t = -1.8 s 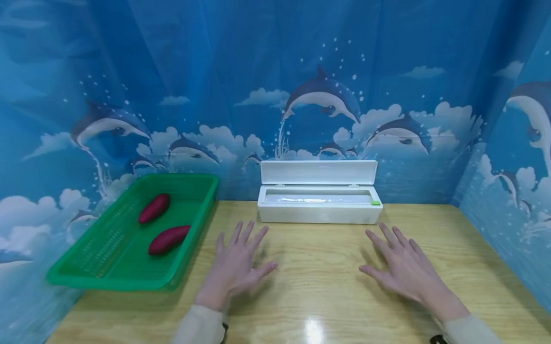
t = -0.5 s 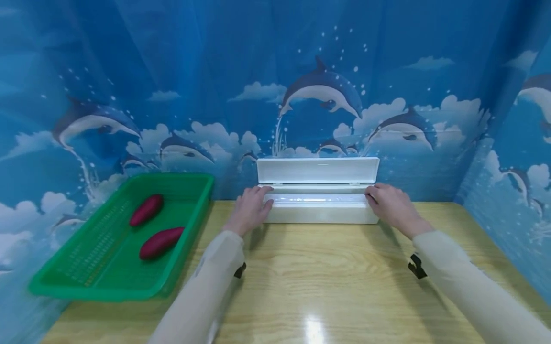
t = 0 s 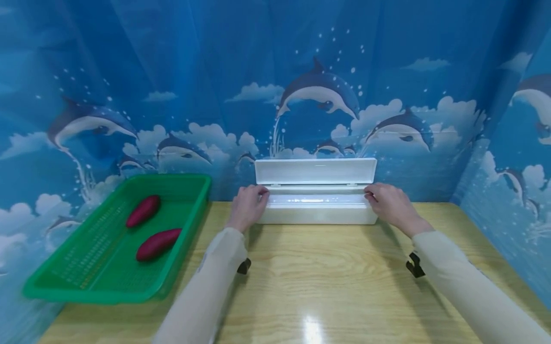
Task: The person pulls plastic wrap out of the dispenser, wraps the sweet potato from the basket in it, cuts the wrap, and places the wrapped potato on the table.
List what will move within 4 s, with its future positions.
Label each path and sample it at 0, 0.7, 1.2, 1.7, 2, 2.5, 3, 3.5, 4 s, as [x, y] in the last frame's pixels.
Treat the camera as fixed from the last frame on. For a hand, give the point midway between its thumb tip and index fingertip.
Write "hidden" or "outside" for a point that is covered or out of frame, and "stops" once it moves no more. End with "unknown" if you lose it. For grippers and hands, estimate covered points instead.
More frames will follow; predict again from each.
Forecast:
clear plastic wrap sheet: [316, 199] [317, 195] [317, 193] [318, 190] [318, 186] [318, 182] [318, 178] [319, 174] [319, 170]
left hand: [269, 193] [269, 187] [266, 180] [264, 173] [264, 168] [263, 160] [261, 152] [258, 144] [256, 136]
right hand: [365, 195] [366, 189] [369, 181] [374, 174] [374, 169] [378, 159] [379, 149] [383, 139] [387, 130]

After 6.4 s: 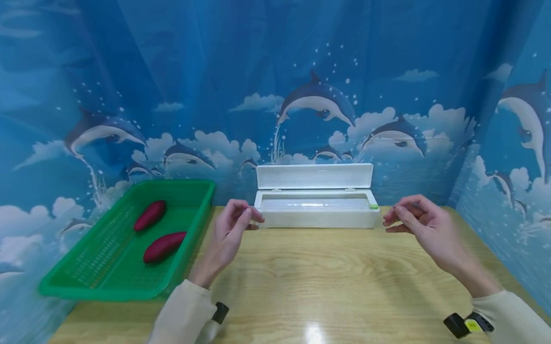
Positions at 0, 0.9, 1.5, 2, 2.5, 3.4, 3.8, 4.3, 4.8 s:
clear plastic wrap sheet: [319, 206] [321, 237] [322, 250] [321, 252] [320, 252] [315, 249] stops
left hand: [253, 210] [270, 256] [283, 274] [282, 276] [283, 273] [265, 261] [239, 239] [203, 220] [181, 227]
right hand: [395, 209] [389, 267] [375, 269] [377, 259] [363, 258] [359, 270] stops

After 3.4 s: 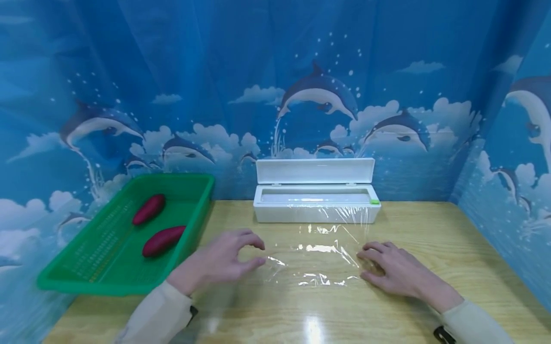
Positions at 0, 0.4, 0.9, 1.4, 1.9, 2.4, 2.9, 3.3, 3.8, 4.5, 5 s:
purple sweet potato: [164, 241] [164, 241] [164, 241] [164, 241] [164, 241] [171, 237] [164, 246] [161, 244] [157, 231] [173, 212] [205, 209]
left hand: [265, 257] [238, 234] [202, 214] [179, 222] [175, 235] [168, 242] [161, 249] [160, 247] [157, 234] [172, 214] [205, 211]

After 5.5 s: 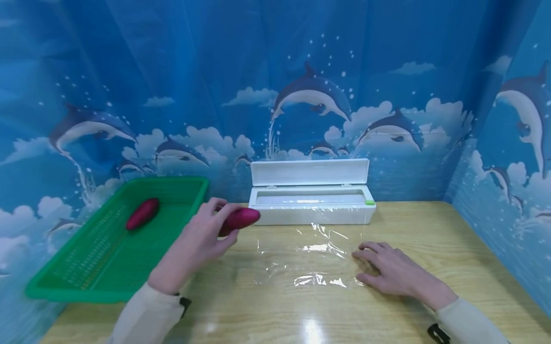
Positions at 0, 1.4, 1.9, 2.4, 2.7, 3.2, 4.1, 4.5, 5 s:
purple sweet potato: [237, 220] [319, 244] [319, 245] [319, 249] [315, 249] stops
left hand: [240, 222] [319, 245] [319, 247] [318, 251] [290, 258] [262, 288] [262, 285] [261, 279] [258, 259]
right hand: [354, 265] [354, 265] [356, 262] [361, 264] [372, 278] [373, 290] [374, 271] [376, 268] [374, 255]

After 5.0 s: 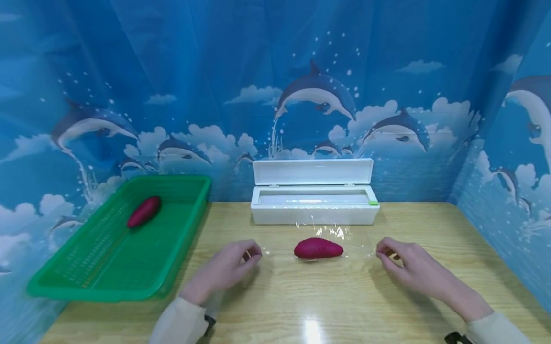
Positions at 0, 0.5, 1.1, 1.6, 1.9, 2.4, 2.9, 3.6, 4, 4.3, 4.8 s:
purple sweet potato: [318, 248] [318, 248] [318, 248] [321, 250] [318, 245] [315, 241] [316, 236] [314, 227] [314, 229] [322, 232] [322, 232]
clear plastic wrap sheet: [317, 237] [316, 235] [316, 237] [318, 234] [318, 231] [316, 231] [315, 228] [315, 222] [316, 223] [289, 231] [289, 231]
left hand: [260, 259] [260, 237] [266, 226] [310, 259] [303, 251] [305, 244] [306, 236] [302, 227] [302, 227] [310, 226] [340, 205]
right hand: [378, 256] [371, 239] [367, 240] [367, 239] [370, 235] [333, 246] [327, 238] [323, 226] [339, 223] [369, 205] [367, 201]

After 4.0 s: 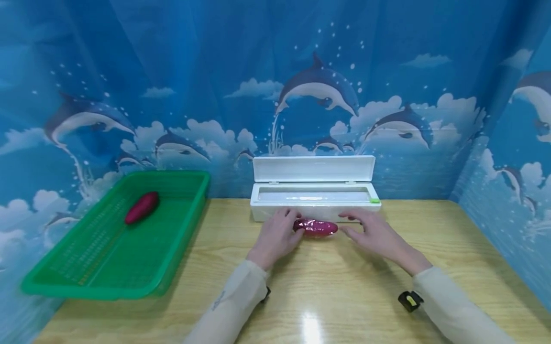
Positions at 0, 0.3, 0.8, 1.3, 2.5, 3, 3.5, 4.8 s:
clear plastic wrap sheet: [316, 221] [289, 228] stops
left hand: [302, 225] [310, 224] [341, 202] [365, 197] [370, 200] [367, 200] [366, 198] [360, 197]
right hand: [340, 221] [370, 203] stops

